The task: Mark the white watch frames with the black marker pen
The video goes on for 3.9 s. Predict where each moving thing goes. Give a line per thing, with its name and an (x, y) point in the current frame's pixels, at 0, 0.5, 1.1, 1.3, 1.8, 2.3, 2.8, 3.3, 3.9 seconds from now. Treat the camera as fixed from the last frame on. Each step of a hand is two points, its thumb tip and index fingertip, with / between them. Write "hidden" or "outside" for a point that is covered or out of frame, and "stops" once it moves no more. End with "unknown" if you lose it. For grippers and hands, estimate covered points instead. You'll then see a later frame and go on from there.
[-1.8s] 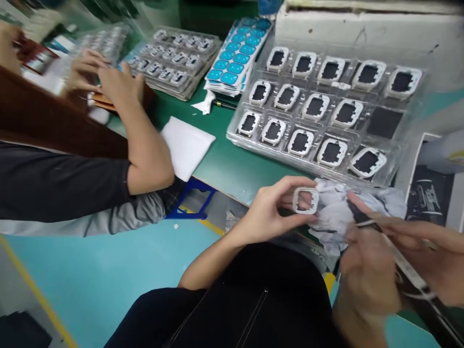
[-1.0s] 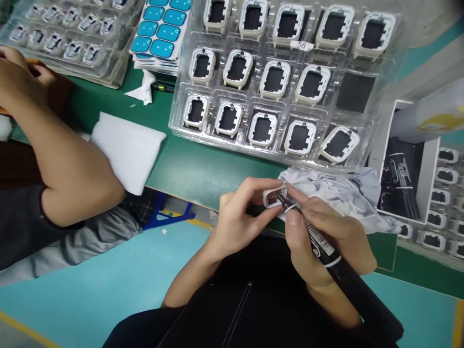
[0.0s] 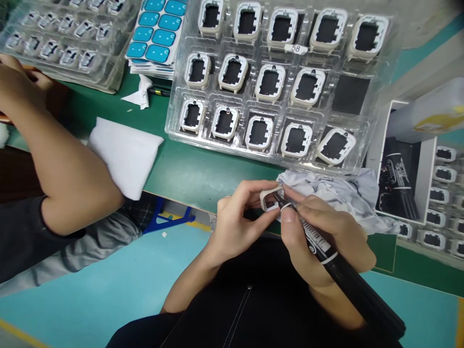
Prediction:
white watch frame: (271, 198) (271, 198) (270, 199) (270, 199) (272, 199) (265, 199) (293, 226) (307, 265) (320, 275)
black marker pen: (338, 265) (335, 258) (336, 262) (335, 263) (341, 271) (385, 289) (350, 254) (375, 291) (389, 289)
stained white cloth: (339, 196) (339, 196) (339, 196) (339, 196) (339, 196) (339, 196) (339, 196) (323, 222) (324, 225)
left hand: (283, 212)/(274, 186) (284, 209)/(275, 187) (284, 211)/(276, 190) (283, 211)/(275, 190) (289, 217)/(273, 188) (285, 219)/(265, 185) (313, 245)/(296, 210) (319, 281)/(317, 253) (331, 290)/(337, 268)
right hand: (282, 207)/(285, 208) (282, 203)/(283, 212) (283, 208)/(281, 212) (284, 208)/(282, 213) (291, 215)/(293, 226) (338, 234)/(352, 244) (339, 223)/(353, 225) (333, 249)/(382, 247) (336, 252)/(400, 261)

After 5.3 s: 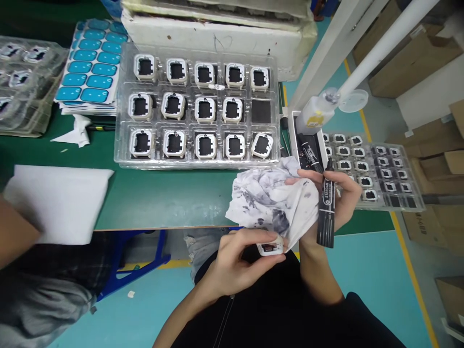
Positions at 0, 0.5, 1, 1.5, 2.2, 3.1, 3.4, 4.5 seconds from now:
white watch frame: (270, 246) (265, 239) (241, 211) (247, 201) (259, 195) (256, 192) (257, 194) (252, 192)
black marker pen: (327, 205) (338, 202) (332, 201) (349, 218) (316, 231) (335, 225) (307, 218) (327, 206)
stained white cloth: (274, 200) (282, 201) (285, 201) (290, 204) (281, 203) (286, 205) (279, 203) (286, 196)
left hand: (281, 261)/(273, 236) (277, 253)/(271, 230) (260, 220)/(242, 199) (266, 213)/(249, 191) (266, 204)/(261, 184) (273, 203)/(257, 183) (272, 205)/(259, 183) (272, 208)/(252, 181)
right hand: (305, 184)/(321, 178) (304, 181)/(318, 176) (311, 191)/(317, 187) (319, 199)/(320, 208) (276, 198)/(288, 217) (299, 192)/(307, 205) (276, 186)/(287, 205) (302, 188)/(315, 180)

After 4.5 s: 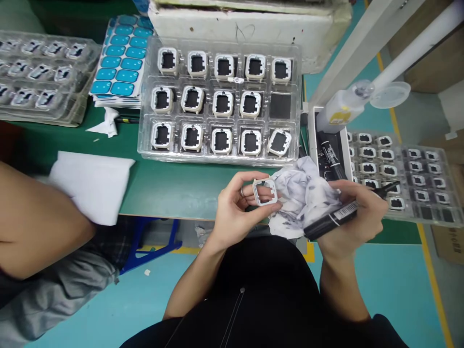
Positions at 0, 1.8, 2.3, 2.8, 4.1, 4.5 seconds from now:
black marker pen: (347, 213) hidden hidden (375, 216) hidden (322, 228)
stained white cloth: (301, 198) hidden hidden (313, 210) hidden (293, 208)
left hand: (285, 209)/(265, 180) (286, 211)/(268, 181) (285, 209)/(269, 182) (287, 209)/(270, 182) (285, 209)/(271, 181) (285, 207)/(275, 183)

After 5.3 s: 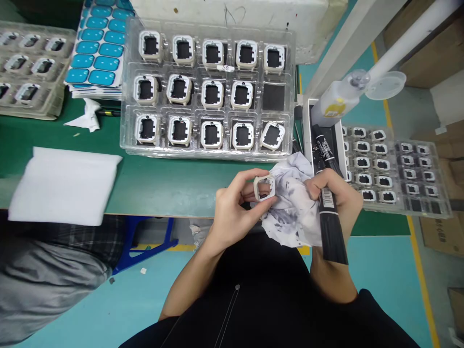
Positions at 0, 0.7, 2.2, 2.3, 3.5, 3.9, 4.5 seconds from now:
white watch frame: (264, 188) (264, 191) (264, 193) (264, 193) (275, 87) (273, 92) (273, 92)
black marker pen: (330, 213) (309, 202) (330, 213) (329, 210) hidden (300, 203) (319, 238)
stained white cloth: (292, 203) (282, 202) (292, 197) (293, 196) (283, 178) stops
left hand: (280, 202)/(267, 176) (285, 212)/(267, 178) (280, 208)/(267, 184) (279, 208)/(266, 184) (284, 108)/(275, 70) (205, 76)/(199, 59) (165, 60)/(158, 42)
right hand: (302, 192)/(314, 203) (279, 178)/(300, 198) (312, 183)/(314, 200) (312, 181)/(314, 196) unknown

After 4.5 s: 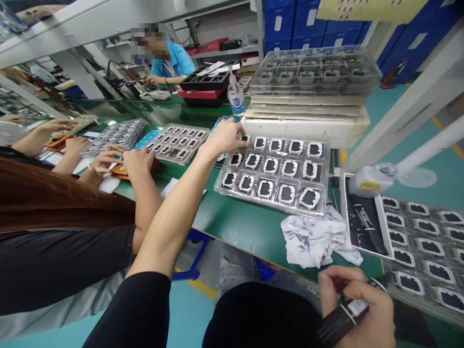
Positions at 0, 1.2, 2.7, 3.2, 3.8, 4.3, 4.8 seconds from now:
white watch frame: (244, 139) (244, 139) (272, 228) (272, 231) (274, 233) stops
black marker pen: (352, 311) (325, 275) (319, 257) (307, 268) (306, 266) (311, 272) (311, 279)
left hand: (246, 146)/(245, 138) (245, 146)/(243, 135) (281, 244)/(278, 220) (281, 242)/(280, 223) (280, 243)/(280, 226) (279, 245)/(277, 227) (277, 242)/(275, 228)
right hand: (318, 272)/(340, 302) (297, 252)/(315, 264) (312, 248)/(298, 221) (280, 237)/(289, 242) (279, 238)/(281, 231) (279, 237)/(283, 237) (277, 235)/(281, 247)

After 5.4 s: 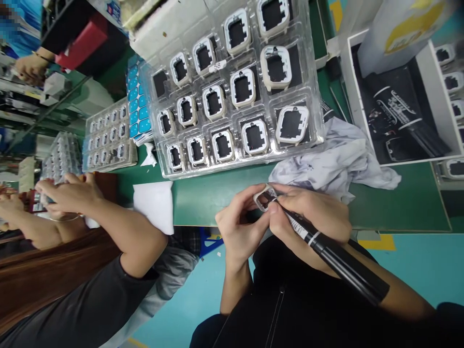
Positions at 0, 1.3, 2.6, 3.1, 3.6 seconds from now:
white watch frame: (265, 197) (265, 199) (169, 84) (156, 85) (126, 89)
white watch frame: (180, 69) (180, 69) (180, 69) (179, 58) (232, 188)
black marker pen: (328, 249) (332, 249) (348, 230) (350, 230) (363, 240)
left hand: (273, 204)/(262, 188) (285, 212)/(263, 185) (171, 68)/(157, 53) (188, 40)/(167, 31) (244, 189)/(229, 176)
right hand: (267, 203)/(272, 222) (272, 205)/(274, 215) (291, 198)/(299, 202) (294, 196)/(304, 199) (300, 199)/(310, 199)

